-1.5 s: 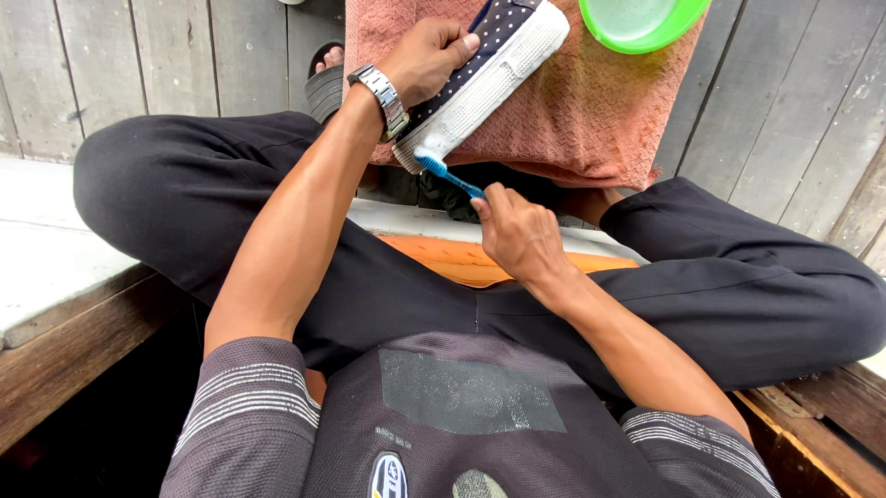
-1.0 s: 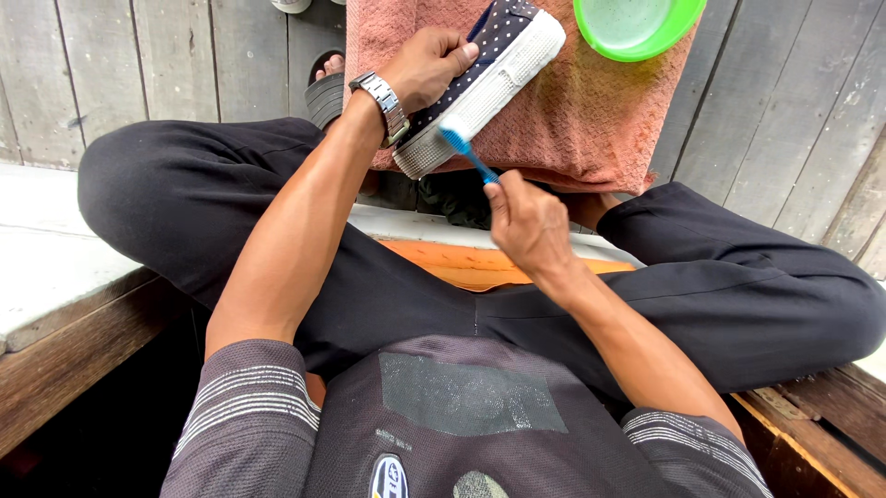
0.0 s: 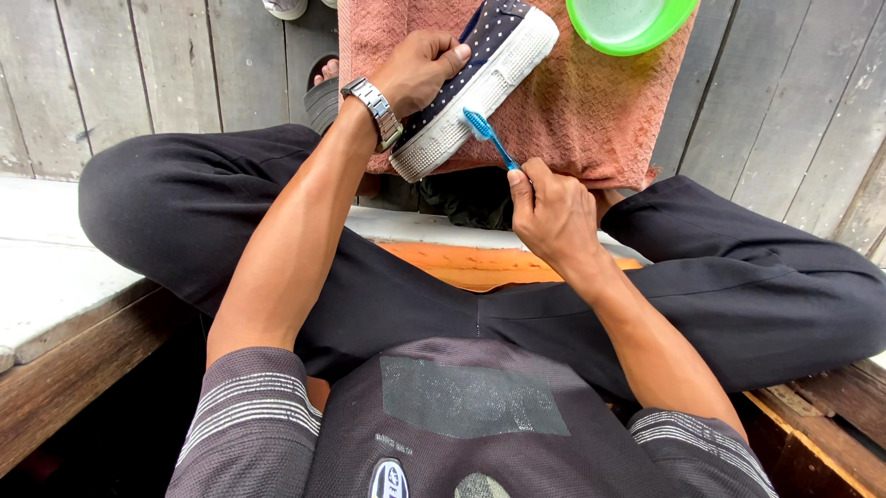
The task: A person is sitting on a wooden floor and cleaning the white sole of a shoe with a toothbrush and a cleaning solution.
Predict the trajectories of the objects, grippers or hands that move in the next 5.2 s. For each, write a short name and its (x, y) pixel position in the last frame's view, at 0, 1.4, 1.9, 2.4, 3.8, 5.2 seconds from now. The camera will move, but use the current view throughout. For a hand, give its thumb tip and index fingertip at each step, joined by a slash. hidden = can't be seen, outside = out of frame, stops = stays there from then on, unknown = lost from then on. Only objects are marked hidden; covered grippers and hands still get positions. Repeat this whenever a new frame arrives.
blue toothbrush: (507, 158) (558, 130) (544, 135) (550, 113) (521, 138) (504, 147)
right hand: (515, 175)/(530, 186) (575, 144)/(565, 175) (554, 147)/(570, 159) (554, 124)/(568, 139) (527, 150)/(541, 165) (514, 164)/(527, 172)

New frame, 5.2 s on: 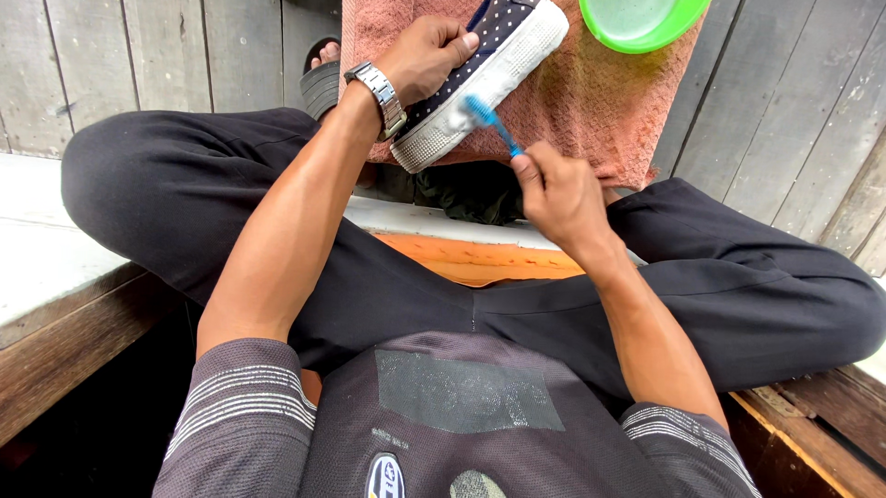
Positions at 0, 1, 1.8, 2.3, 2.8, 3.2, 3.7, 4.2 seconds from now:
navy polka-dot shoe with white sole: (479, 76) (479, 76) (475, 51) (471, 52) (472, 53) (476, 54) stops
left hand: (477, 37)/(452, 61) (472, 31)/(454, 56) outside/(460, 27) outside/(451, 26) outside/(453, 28) (464, 1)/(457, 32) stops
right hand: (519, 159)/(531, 169) (526, 158)/(542, 169) (523, 141)/(539, 155) (516, 156)/(542, 171) (515, 150)/(525, 160) (520, 154)/(546, 169) (517, 154)/(539, 167) (526, 145)/(546, 159)

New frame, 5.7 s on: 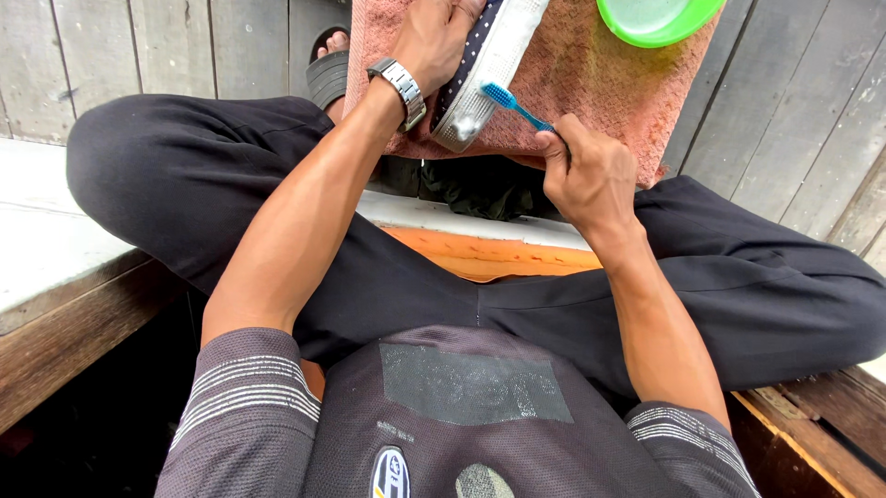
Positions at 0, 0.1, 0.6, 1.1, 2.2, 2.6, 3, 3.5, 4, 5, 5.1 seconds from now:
navy polka-dot shoe with white sole: (487, 51) (488, 49) (488, 50) (490, 47) (495, 47) (495, 74) stops
blue toothbrush: (539, 123) (522, 140) (521, 144) (522, 138) (521, 149) (527, 138) (529, 137) (548, 122) (538, 128) (572, 103) (583, 94)
left hand: outside/(452, 32) outside/(459, 17) outside/(454, 23) outside/(469, 13) outside/(490, 16) (494, 30)/(482, 55) (490, 30)/(484, 57) (491, 30)/(485, 56) (489, 36)/(472, 59) (492, 37)/(479, 63) (493, 36)/(478, 62)
right hand: (543, 132)/(565, 149) (525, 151)/(552, 164) (524, 152)/(548, 165) (527, 147)/(551, 162) (528, 156)/(555, 174) (533, 146)/(552, 159) (531, 145)/(552, 162) (554, 131)/(566, 150) (543, 139)/(561, 154) (575, 113)/(587, 133) (585, 103)/(600, 125)

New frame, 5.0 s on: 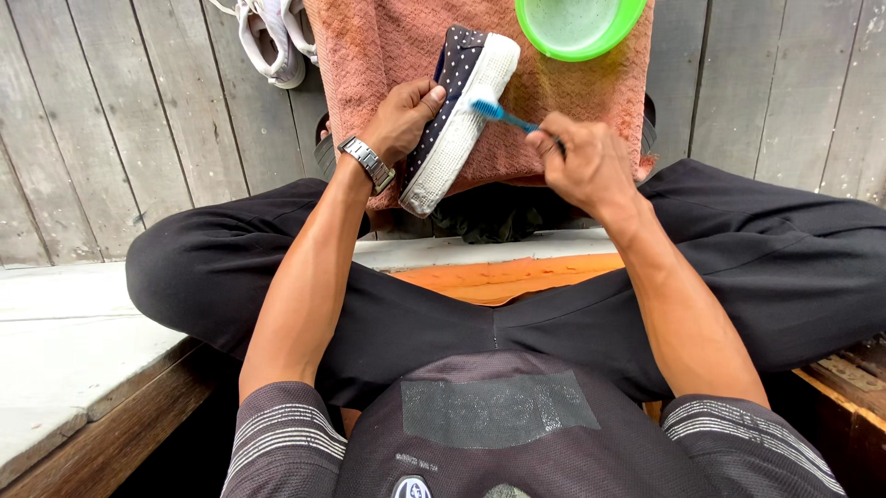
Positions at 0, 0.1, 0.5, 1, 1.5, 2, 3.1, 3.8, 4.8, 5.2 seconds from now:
navy polka-dot shoe with white sole: (455, 120) (456, 119) (456, 120) (456, 120) (456, 121) (457, 121) (456, 121) (456, 121) (446, 142) (447, 143)
blue toothbrush: (526, 126) (534, 116) (523, 132) (530, 118) (515, 139) (527, 124) (500, 162) (530, 120) (530, 127) (541, 115)
left hand: (444, 90)/(439, 114) (444, 89)/(438, 113) (443, 89)/(436, 113) (445, 89)/(436, 113) (443, 89)/(433, 113) (444, 89)/(436, 112) (443, 88)/(432, 113) (441, 88)/(437, 107) (437, 112)/(438, 127) (438, 114)/(438, 130)
right hand: (530, 134)/(549, 148) (538, 123)/(559, 138) (528, 139)/(543, 153) (534, 127)/(548, 143) (523, 148)/(536, 157) (531, 131)/(553, 150) (507, 169)/(518, 182) (533, 127)/(551, 141) (542, 132)/(556, 147) (546, 123)/(567, 140)

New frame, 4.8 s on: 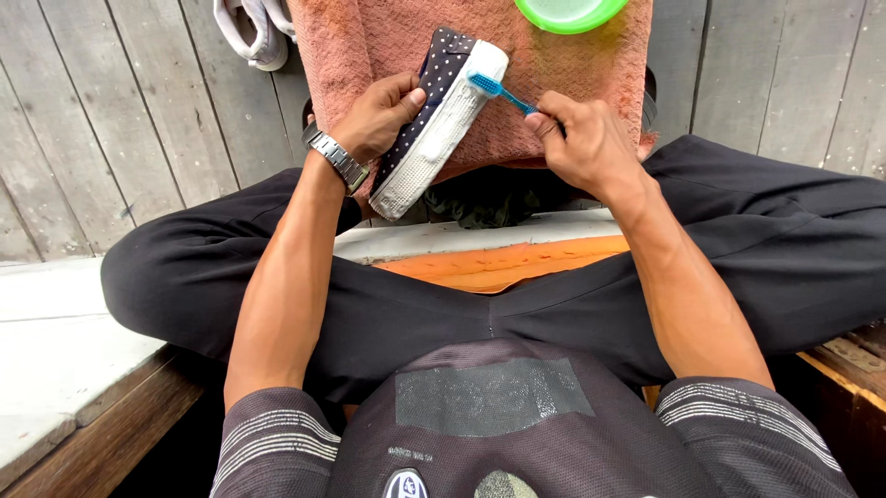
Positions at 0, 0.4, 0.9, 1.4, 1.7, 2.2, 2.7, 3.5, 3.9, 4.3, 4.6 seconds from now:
blue toothbrush: (523, 107) (535, 92) (521, 103) (512, 124) (512, 123) (518, 110) (481, 164) (466, 184) (454, 201) (454, 206) (493, 159)
right hand: (536, 112)/(551, 127) (540, 102)/(562, 119) (530, 112)/(552, 127) (517, 132)/(540, 143) (520, 131)/(546, 143) (524, 122)/(542, 138) (489, 175)/(511, 177) (474, 196)/(497, 197) (463, 209)/(486, 207) (461, 218)/(484, 215) (499, 172)/(519, 177)

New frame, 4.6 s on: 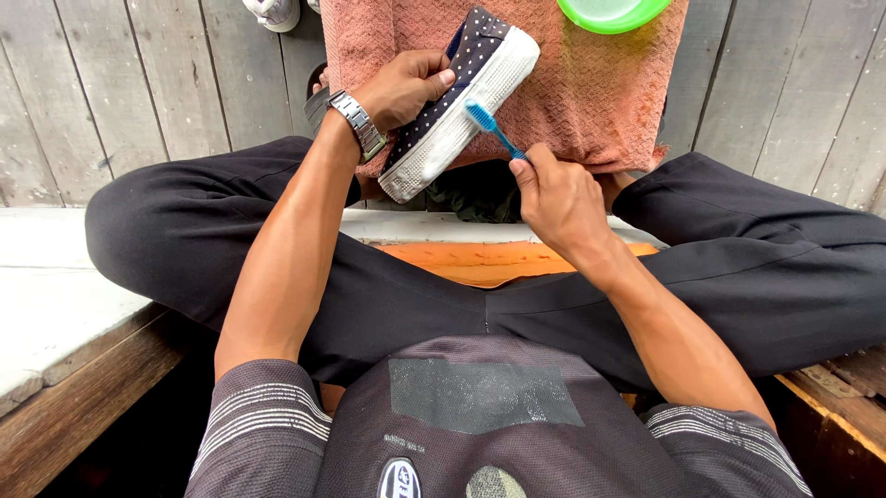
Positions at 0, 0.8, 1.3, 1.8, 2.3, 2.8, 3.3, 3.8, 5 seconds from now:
blue toothbrush: (512, 149) (468, 193) (473, 187) (494, 157) (507, 144) (526, 125) (539, 109) (548, 98) (554, 99)
right hand: (517, 163)/(536, 171) (473, 206)/(495, 207) (479, 199)/(502, 203) (497, 169)/(523, 177) (510, 155)/(533, 164) (530, 136)/(554, 147) (543, 121)/(563, 134) (552, 108)/(575, 125) (565, 109)/(578, 129)

